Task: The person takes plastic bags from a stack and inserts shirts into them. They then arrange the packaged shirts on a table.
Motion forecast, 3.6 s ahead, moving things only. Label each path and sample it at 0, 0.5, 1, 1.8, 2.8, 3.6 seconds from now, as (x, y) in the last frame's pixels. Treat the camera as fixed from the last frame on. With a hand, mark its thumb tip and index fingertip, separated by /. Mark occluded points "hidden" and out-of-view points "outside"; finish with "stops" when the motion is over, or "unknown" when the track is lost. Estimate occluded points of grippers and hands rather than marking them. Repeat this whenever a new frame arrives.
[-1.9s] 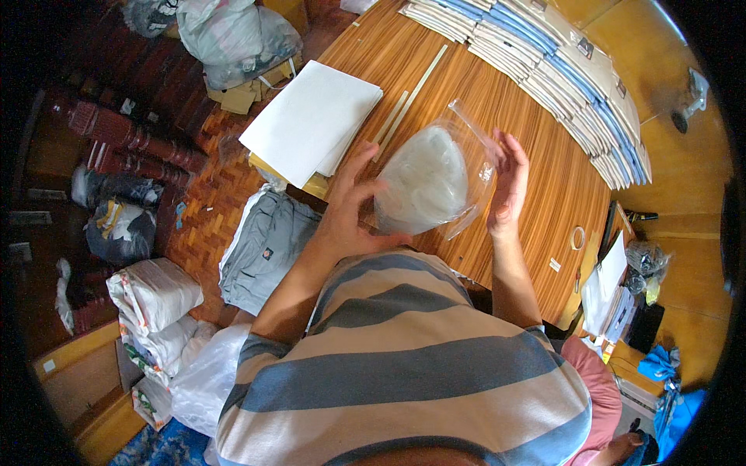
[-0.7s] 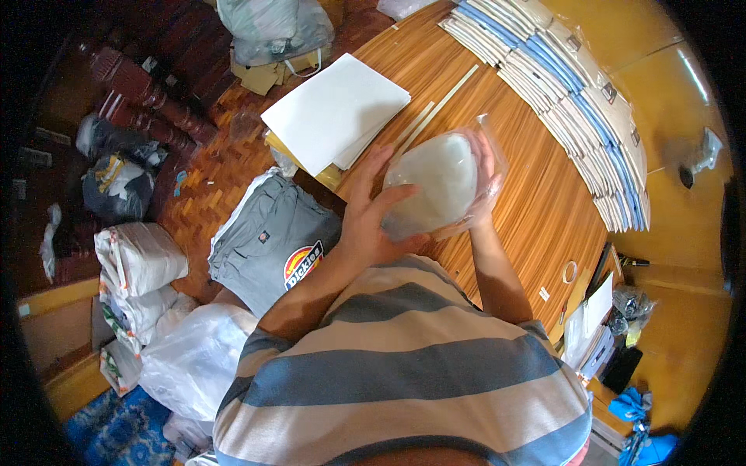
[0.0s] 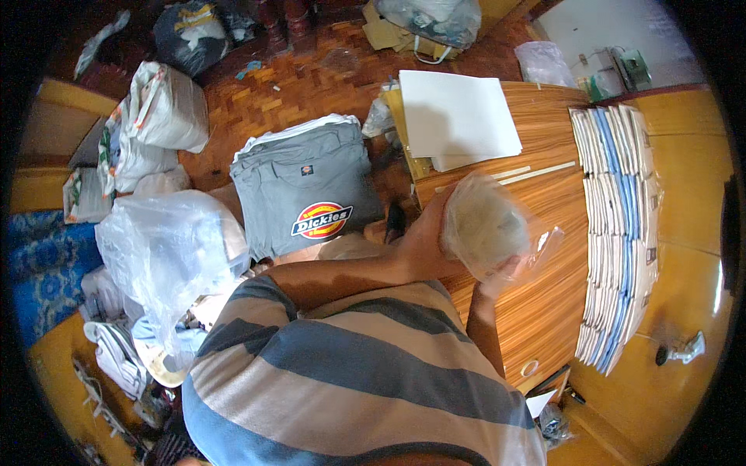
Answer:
bundle of clear plastic bags: (486, 227) (452, 241) (275, 199) (248, 311) (193, 333) (193, 333)
large translucent plastic sack: (173, 254) (173, 254) (173, 254) (173, 254) (173, 254) (150, 300)
left hand: (477, 265)/(466, 187) (425, 261)/(427, 208) (273, 239)/(234, 220) (255, 333)/(237, 333) (255, 320)/(254, 316) (247, 305)/(244, 298)
right hand: (515, 257)/(519, 231) (507, 251)/(514, 236) (445, 203)/(432, 208) (398, 204)/(389, 202) (356, 251)/(358, 249) (369, 265)/(373, 267)

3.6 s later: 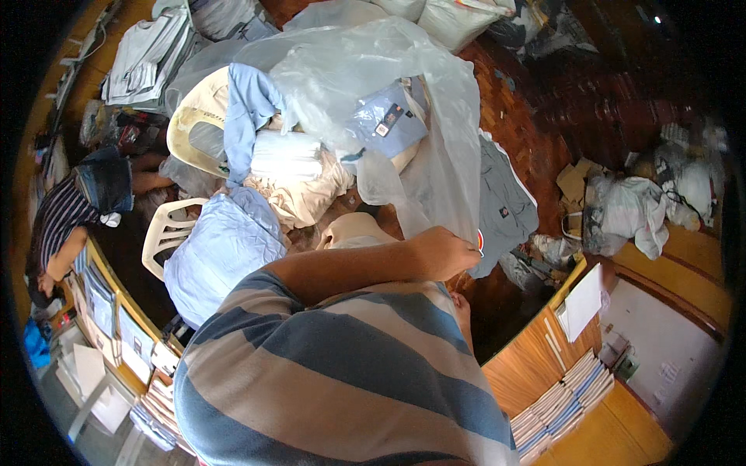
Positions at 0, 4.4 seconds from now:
large translucent plastic sack: (390, 116) (579, 224)
left hand: (463, 262)/(461, 253) (482, 354)/(479, 356)

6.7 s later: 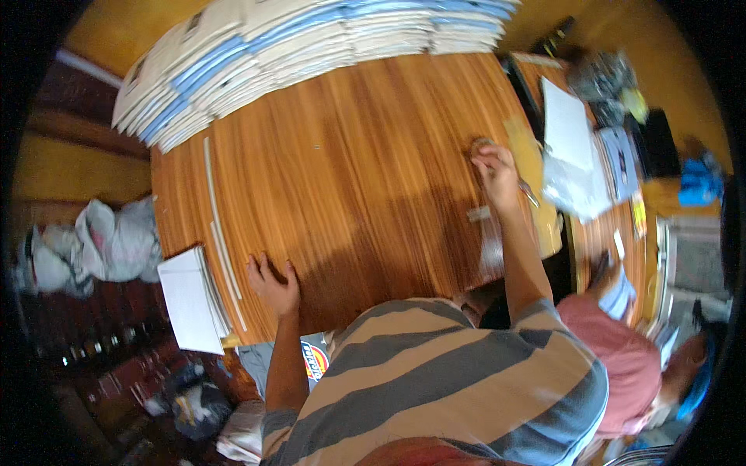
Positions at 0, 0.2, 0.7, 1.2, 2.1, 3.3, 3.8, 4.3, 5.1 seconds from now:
roll of clear tape: (481, 148) (486, 151) (514, 121) stops
left hand: (287, 264)/(262, 253) (285, 264)/(261, 253) (286, 265)/(261, 254) (287, 265)/(264, 255) (280, 263)/(261, 253) (302, 257)/(287, 242) (461, 235)/(471, 213) (462, 238)/(470, 214) (464, 242)/(472, 219)
right hand: (477, 162)/(481, 159) (476, 167)/(485, 165) (509, 132)/(513, 132) (477, 182)/(491, 163) (449, 229)/(475, 200) (487, 209)/(511, 192) (483, 207)/(500, 190) unknown

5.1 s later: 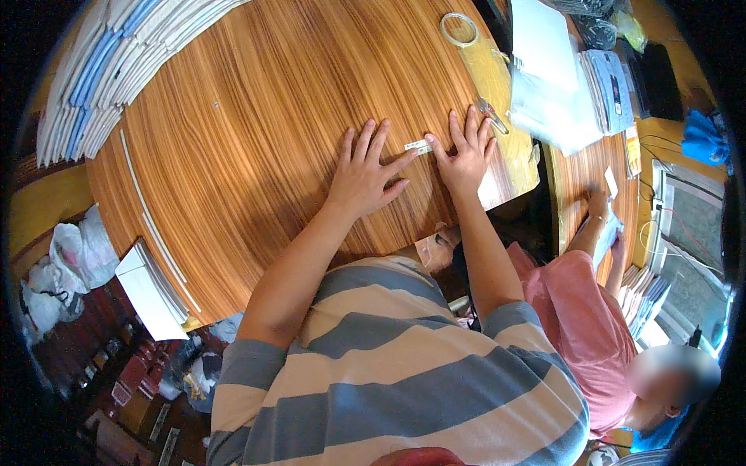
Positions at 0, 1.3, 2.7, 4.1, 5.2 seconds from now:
packaged cream shirt with tag: hidden hidden hidden (256, 154) (198, 189)
left hand: (408, 182)/(415, 153) (409, 179)/(407, 146) (200, 210)/(188, 197) (207, 219)/(178, 196) (212, 218)/(185, 197)
right hand: (426, 138)/(453, 114) (436, 133)/(454, 113) (54, 135)/(53, 120) (269, 206)/(280, 210) (93, 30)/(104, 39)

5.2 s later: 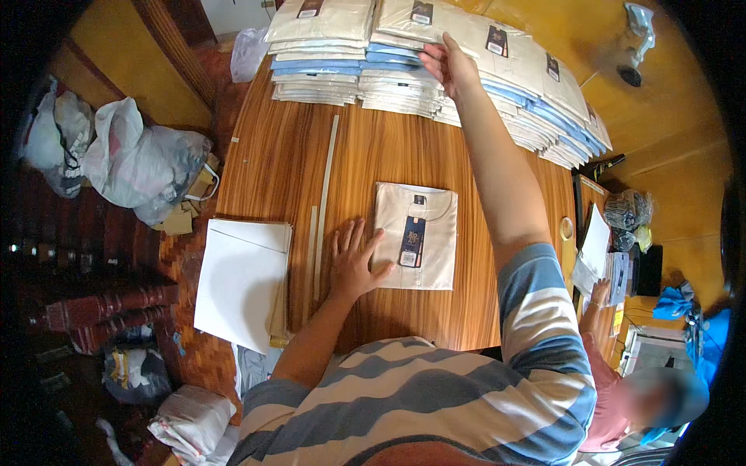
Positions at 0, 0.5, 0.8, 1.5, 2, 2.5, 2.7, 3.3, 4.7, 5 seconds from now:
packaged cream shirt with tag: (415, 236) (415, 236) (415, 236) (402, 235) (381, 224) (376, 224) (371, 223) hidden hidden hidden
packaged cream shirt with tag: (417, 17) (463, 106) (467, 254) (465, 236) (473, 230) (450, 250) (446, 251) (377, 224) (306, 132) (307, 133)
left hand: (391, 263)/(380, 230) (392, 262)/(381, 228) (392, 262)/(382, 228) (445, 292)/(452, 258) (418, 278)/(407, 236) (387, 256)/(374, 229) (357, 250)/(333, 234) (335, 245)/(336, 245) (345, 163)/(293, 156) (348, 173)/(315, 154)
right hand: (445, 36)/(430, 48) (520, 138)/(506, 140) (481, 291)/(468, 308) (466, 283)/(463, 278) (472, 247)/(481, 222) (464, 260)/(480, 238) (465, 261)/(467, 254) (405, 234)/(420, 225) (410, 198)/(421, 173) (411, 200)/(421, 175)

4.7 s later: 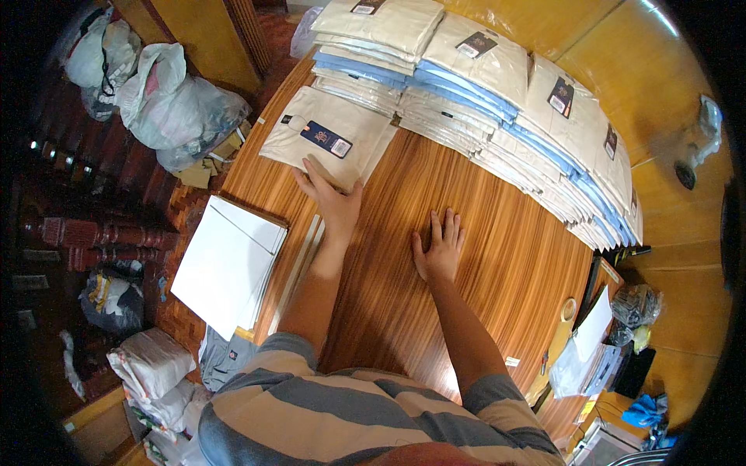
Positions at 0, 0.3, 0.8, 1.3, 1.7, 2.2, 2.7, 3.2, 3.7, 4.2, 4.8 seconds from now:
packaged cream shirt with tag: (375, 17) (375, 17) (379, 18) (369, 97) (384, 244) (419, 227) (421, 185) stops
packaged cream shirt with tag: (477, 55) (477, 55) (477, 55) (477, 55) (477, 55) (477, 55) (477, 55) (464, 55) (462, 262) (306, 159) (322, 132)
left hand: (359, 181)/(307, 159) (359, 192)/(329, 163) (362, 36)/(369, 44) (344, 143)/(351, 155) (372, 292)/(376, 304) (353, 263)/(342, 239) (352, 208)/(342, 177) (358, 202)/(317, 168) (411, 318)/(385, 243) (324, 204)/(314, 184) (330, 152)/(316, 173)
right hand: (417, 234)/(436, 211) (417, 236)/(435, 213) (419, 236)/(437, 214) (422, 235)/(436, 216) (455, 230)/(458, 219) (409, 273)/(426, 245) (460, 147)/(473, 122) (494, 93)/(494, 78) (541, 295)/(538, 287) (376, 312)/(386, 276) (419, 304)/(424, 288)

